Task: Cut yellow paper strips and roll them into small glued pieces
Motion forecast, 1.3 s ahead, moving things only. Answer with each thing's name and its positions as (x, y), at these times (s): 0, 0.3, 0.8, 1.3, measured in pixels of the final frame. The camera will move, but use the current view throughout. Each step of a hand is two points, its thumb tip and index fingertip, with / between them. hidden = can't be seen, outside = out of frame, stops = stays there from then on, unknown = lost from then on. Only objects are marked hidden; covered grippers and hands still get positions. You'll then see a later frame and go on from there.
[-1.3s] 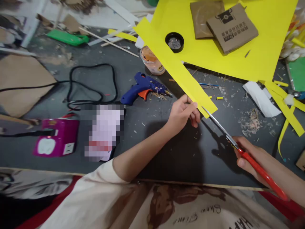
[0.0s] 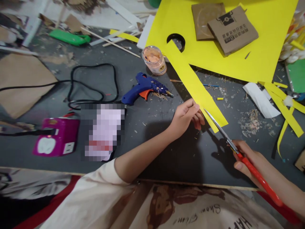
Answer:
left hand: (203, 105)/(200, 112) (202, 110)/(200, 116) (208, 113)/(203, 121) (207, 113)/(204, 121)

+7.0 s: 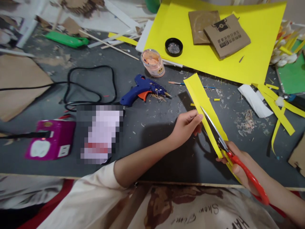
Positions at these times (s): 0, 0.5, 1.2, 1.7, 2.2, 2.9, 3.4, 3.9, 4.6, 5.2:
wide yellow paper strip: (211, 120) (209, 117) (215, 122) (215, 123) (216, 123) (218, 127) (217, 128) (220, 131) (221, 132) (222, 133)
left hand: (206, 115)/(198, 127) (198, 108)/(194, 119) (206, 115)/(198, 128) (199, 109)/(196, 120) (198, 111)/(195, 120) (204, 115)/(198, 125) (196, 108)/(193, 117) (201, 114)/(197, 124) (200, 110)/(196, 119) (201, 113)/(198, 122)

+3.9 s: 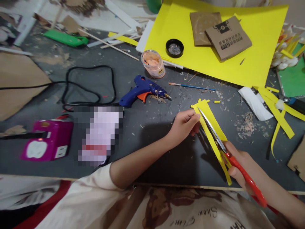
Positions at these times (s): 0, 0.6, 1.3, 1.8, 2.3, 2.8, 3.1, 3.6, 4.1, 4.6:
scissors with red and yellow handles: (228, 155) (228, 157) (228, 155) (227, 153) (252, 138) (249, 129) stops
wide yellow paper strip: (220, 134) (221, 135) (221, 135) (221, 135) (221, 139) (221, 139) (221, 139) (221, 140) (221, 147) (200, 135)
narrow yellow paper strip: hidden hidden (217, 149) (216, 149) (207, 153) (212, 157) (215, 149) (286, 64) stops
left hand: (202, 116)/(197, 126) (200, 112)/(196, 122) (201, 115)/(198, 124) (202, 116)/(198, 124) (203, 119)/(197, 122) (209, 126)/(201, 134) (202, 114)/(199, 114) (196, 107)/(195, 116) (197, 107)/(195, 116) (206, 113)/(198, 106)
right hand: (230, 172)/(219, 156) (226, 170)/(218, 157) (219, 162)/(217, 154) (221, 158)/(217, 151) (240, 142)/(244, 133) (213, 162)/(209, 157) (209, 152)/(208, 165) (215, 135)/(222, 132) (214, 134)/(222, 138) (199, 132)/(203, 132)

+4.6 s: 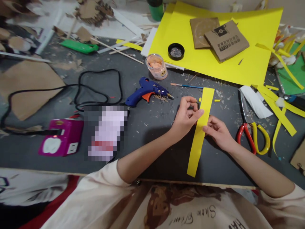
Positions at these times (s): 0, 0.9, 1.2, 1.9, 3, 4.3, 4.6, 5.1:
scissors with red and yellow handles: (248, 125) (248, 125) (248, 125) (248, 125) (248, 125) (255, 124) (257, 124) (249, 119)
wide yellow paper strip: (201, 132) (203, 118) (201, 117) (205, 127) (200, 131) stops
left hand: (206, 110)/(198, 104) (203, 109)/(205, 113) (204, 110)/(205, 114) (209, 118)/(208, 117) (205, 117)/(203, 119) (202, 116)/(206, 113) stops
right hand: (200, 129)/(204, 129) (197, 124)/(205, 135) (197, 121)/(211, 131) (212, 115)/(213, 119) (206, 116)/(208, 121) (230, 100)/(230, 98) (231, 101)/(229, 101) (206, 114)/(207, 117)

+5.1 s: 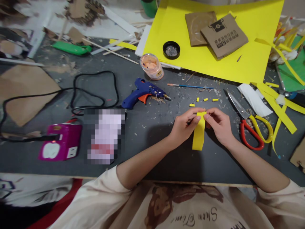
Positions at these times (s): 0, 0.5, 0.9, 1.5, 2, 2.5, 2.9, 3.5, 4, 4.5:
wide yellow paper strip: (199, 131) (200, 133) (195, 126) (205, 109) (199, 107) (200, 101) (201, 100) (206, 98) (206, 96) (204, 95)
left hand: (202, 117)/(204, 113) (202, 117)/(205, 115) (194, 112)/(196, 107) (202, 116)/(198, 119) (198, 113)/(193, 118) (199, 116)/(194, 123) (200, 116)/(195, 123) (202, 119)/(196, 126) (202, 119)/(195, 125) (202, 118)/(197, 124)
right hand: (204, 115)/(205, 118) (204, 116)/(207, 120) (196, 124)/(199, 126) (204, 117)/(205, 123) (201, 120)/(203, 125) (200, 120)/(204, 124) (200, 119)/(203, 125) (202, 118)/(205, 124) (203, 117)/(206, 122) (202, 120)/(204, 125)

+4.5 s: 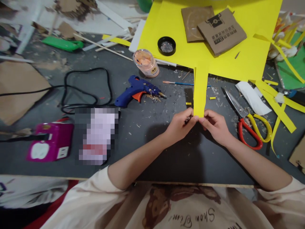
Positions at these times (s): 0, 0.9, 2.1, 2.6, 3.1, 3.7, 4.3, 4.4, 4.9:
wide yellow paper strip: (201, 92) (202, 93) (210, 99) (211, 102) (207, 101) (203, 122) (197, 112) (198, 112) (198, 117)
left hand: (198, 117)/(194, 123) (199, 115)/(194, 126) (199, 116)/(195, 127) (200, 117)/(192, 129) (202, 119)/(199, 114) (199, 120)/(201, 126) (197, 117)/(199, 108) (198, 117)/(198, 107) (195, 116)/(200, 116)
right hand: (198, 119)/(201, 123) (202, 116)/(205, 127) (207, 112)/(204, 122) (214, 105)/(208, 114) (207, 110)/(208, 115) (212, 105)/(211, 110) (200, 117)/(199, 108) (201, 116)/(200, 108) (201, 118)/(200, 119)

